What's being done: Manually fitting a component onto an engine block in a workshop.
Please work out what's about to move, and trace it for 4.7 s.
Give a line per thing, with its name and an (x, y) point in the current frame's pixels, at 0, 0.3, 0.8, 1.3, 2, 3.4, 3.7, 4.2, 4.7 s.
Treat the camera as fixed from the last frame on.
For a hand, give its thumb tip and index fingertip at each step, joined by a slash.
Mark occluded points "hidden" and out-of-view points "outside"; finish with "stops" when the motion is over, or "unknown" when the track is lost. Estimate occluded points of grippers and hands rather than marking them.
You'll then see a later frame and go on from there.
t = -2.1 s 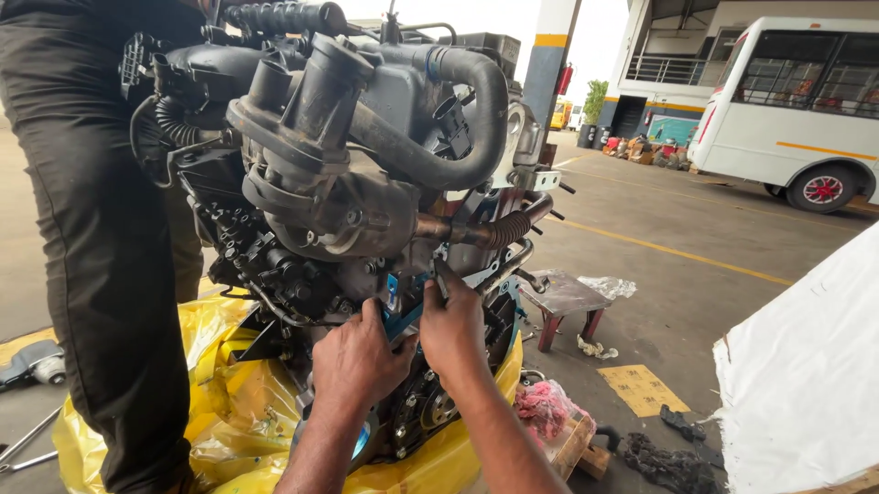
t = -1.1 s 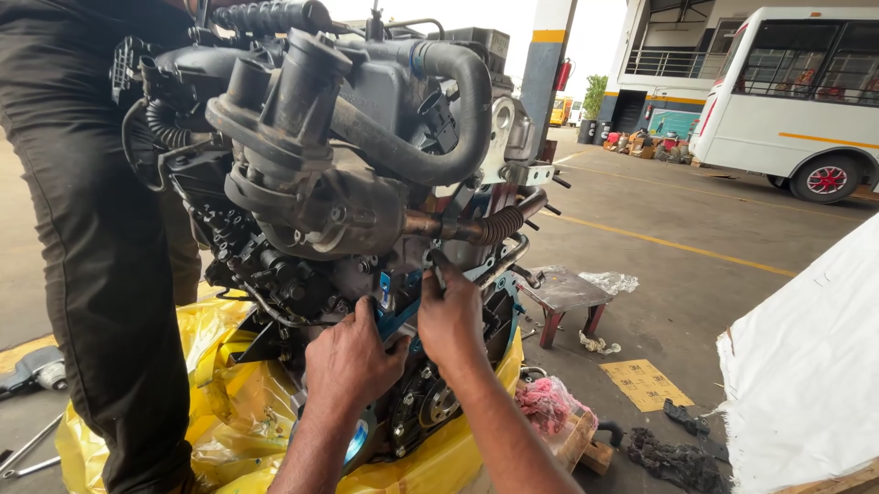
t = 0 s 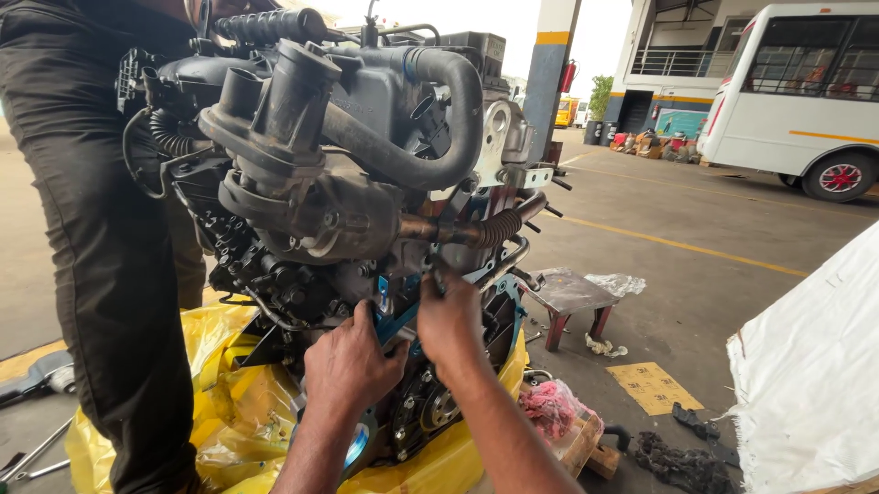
right hand: (428, 273)/(427, 261) (430, 276)/(436, 258) (431, 280)/(435, 262) (435, 285)/(440, 267) (439, 274)/(446, 251) (433, 277)/(440, 258) (441, 271)/(448, 247) (425, 293)/(434, 260) (429, 294)/(434, 260)

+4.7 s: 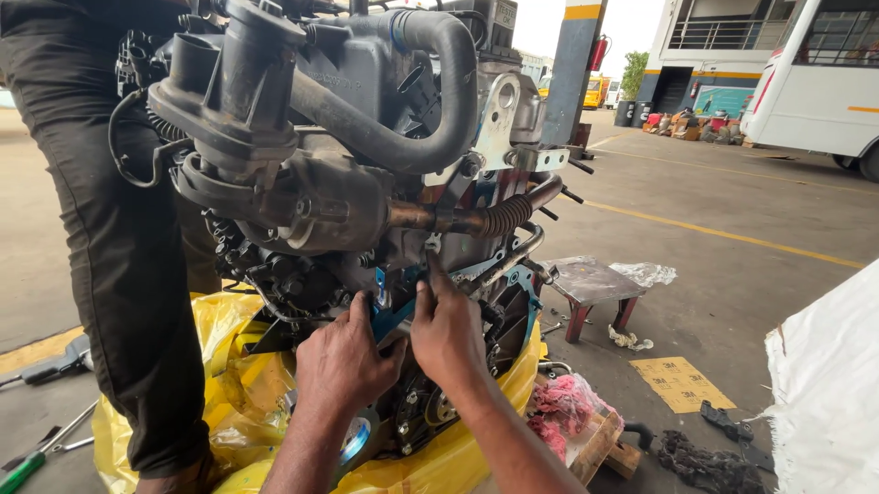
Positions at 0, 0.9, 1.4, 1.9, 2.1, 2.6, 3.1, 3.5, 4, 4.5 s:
flat metal scraper blade: (430, 274) (420, 293) (420, 293) (480, 287) (485, 267) (484, 275) (466, 275) stops
left hand: (401, 350)/(357, 293) (408, 343)/(361, 294) (411, 338)/(363, 293) (423, 356)/(376, 301) (424, 347)/(380, 311) (462, 280)/(472, 282) (443, 278)/(465, 267) (442, 280)/(466, 273) (442, 279)/(468, 277) (445, 282)/(471, 278)
right hand: (419, 289)/(427, 252) (414, 311)/(427, 280) (411, 314)/(424, 281) (516, 314)/(478, 280) (510, 286)/(494, 262) (505, 282)/(497, 258) (497, 286)/(477, 267) stops

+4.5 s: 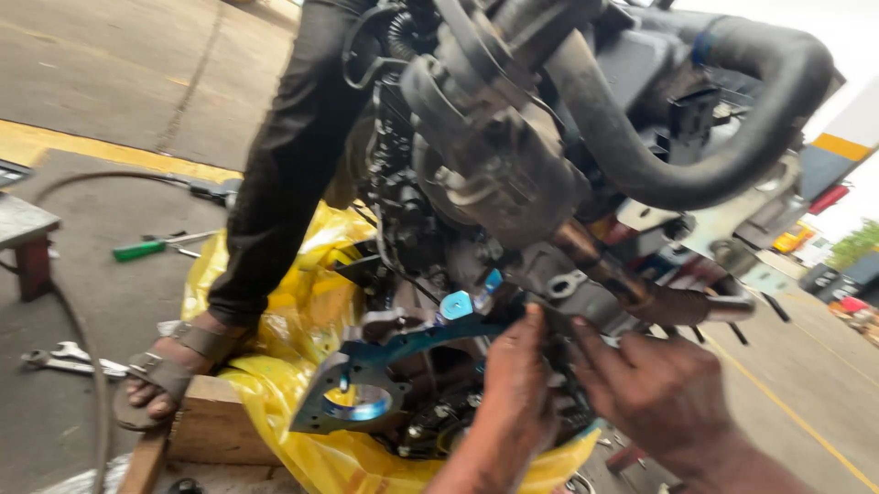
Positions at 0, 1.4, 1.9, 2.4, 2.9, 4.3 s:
flat metal scraper blade: (558, 320) (569, 322) (566, 325) (557, 320) (554, 314) (533, 309)
right hand: (584, 358)/(583, 316) (578, 359)/(580, 322) (572, 358)/(574, 320) (573, 351)/(576, 318) (567, 352)/(570, 316) (580, 349)/(565, 315)

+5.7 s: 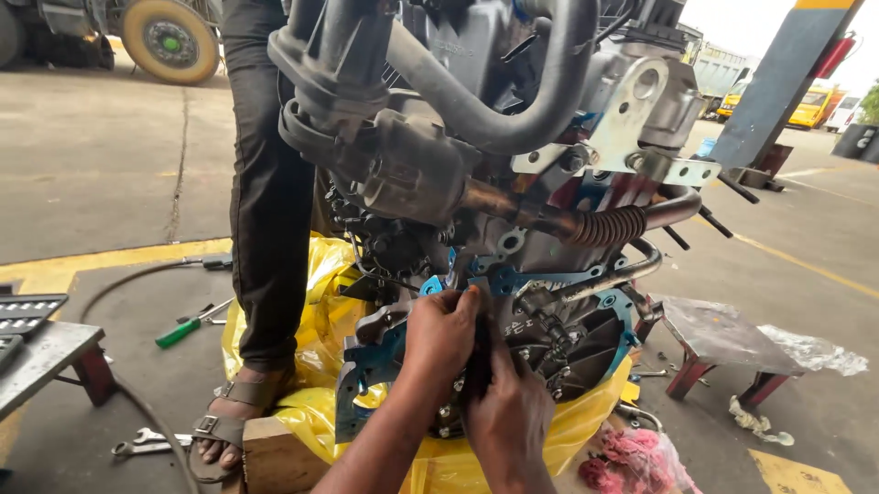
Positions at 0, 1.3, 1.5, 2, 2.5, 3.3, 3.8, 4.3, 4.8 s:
flat metal scraper blade: (482, 318) (493, 307) (492, 298) (492, 294) (499, 291) (499, 280) (488, 384) (499, 359) (497, 266)
left hand: (475, 288)/(480, 308) (481, 277)/(475, 294) (481, 277)/(478, 295) (482, 273)/(484, 293) (486, 268)/(480, 285) (487, 265)/(479, 282) (486, 349)/(461, 340) (464, 293)/(450, 241) (281, 234)/(292, 222)
right hand: (480, 354)/(490, 313) (479, 337)/(504, 295) (481, 333)/(500, 303) (479, 325)/(499, 291) (476, 332)/(498, 299) (477, 326)/(504, 284) (502, 415)/(515, 363) (514, 412)/(526, 372) (489, 282)/(495, 292)

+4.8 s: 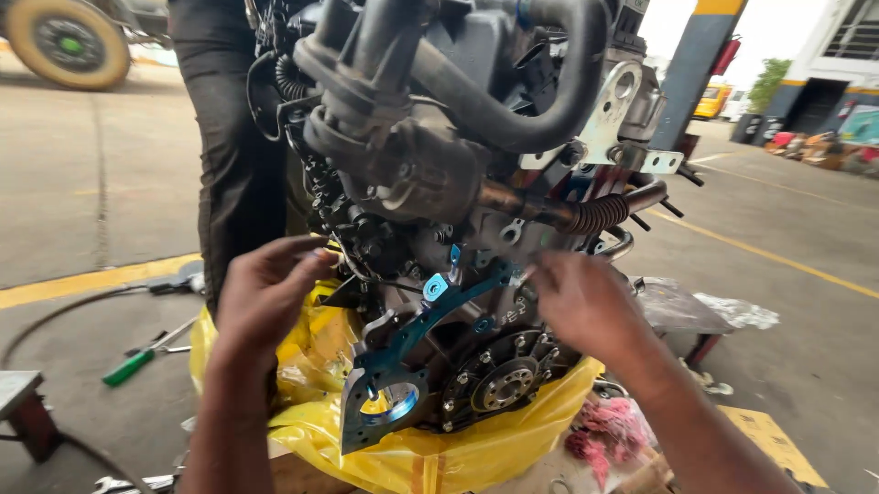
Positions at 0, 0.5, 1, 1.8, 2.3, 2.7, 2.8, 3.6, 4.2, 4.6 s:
flat metal scraper blade: (530, 268) (488, 307) (503, 270) (492, 273) (473, 268) (481, 270) (476, 275) (486, 268) (502, 260) (516, 249)
left hand: (326, 256)/(331, 243) (210, 247)/(220, 228) (249, 248)/(256, 232) (417, 300)/(412, 289) (417, 314)/(408, 299) stops
right hand: (527, 282)/(529, 290) (498, 334)/(484, 295) (502, 325)/(497, 287) (480, 300)/(483, 284) (467, 286)/(473, 270) (476, 286)/(481, 273) (469, 294)/(472, 280) (484, 276)/(482, 270) (495, 260)/(500, 245) (503, 254)/(505, 240)

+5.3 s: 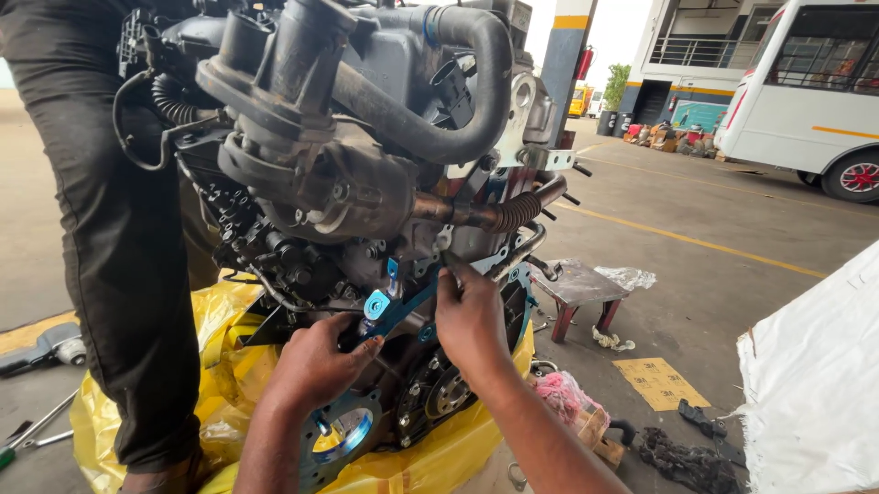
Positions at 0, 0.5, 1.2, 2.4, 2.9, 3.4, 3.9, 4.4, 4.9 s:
flat metal scraper blade: (449, 263) (455, 247) (455, 235) (478, 248) (474, 254) (493, 256) (485, 259) (480, 251) (466, 243)
left hand: (378, 342)/(361, 324) (376, 342)/(354, 321) (374, 341)/(353, 318) (384, 340)/(361, 329) (388, 343)/(367, 329) (404, 345)/(373, 332) stops
right hand: (446, 268)/(443, 258) (455, 262)/(453, 251) (463, 254)/(465, 245) (483, 263)/(483, 274) (479, 279)/(478, 283) (497, 282)/(497, 277) (490, 290)/(491, 262) (470, 276)/(457, 275) (468, 272)/(478, 246)

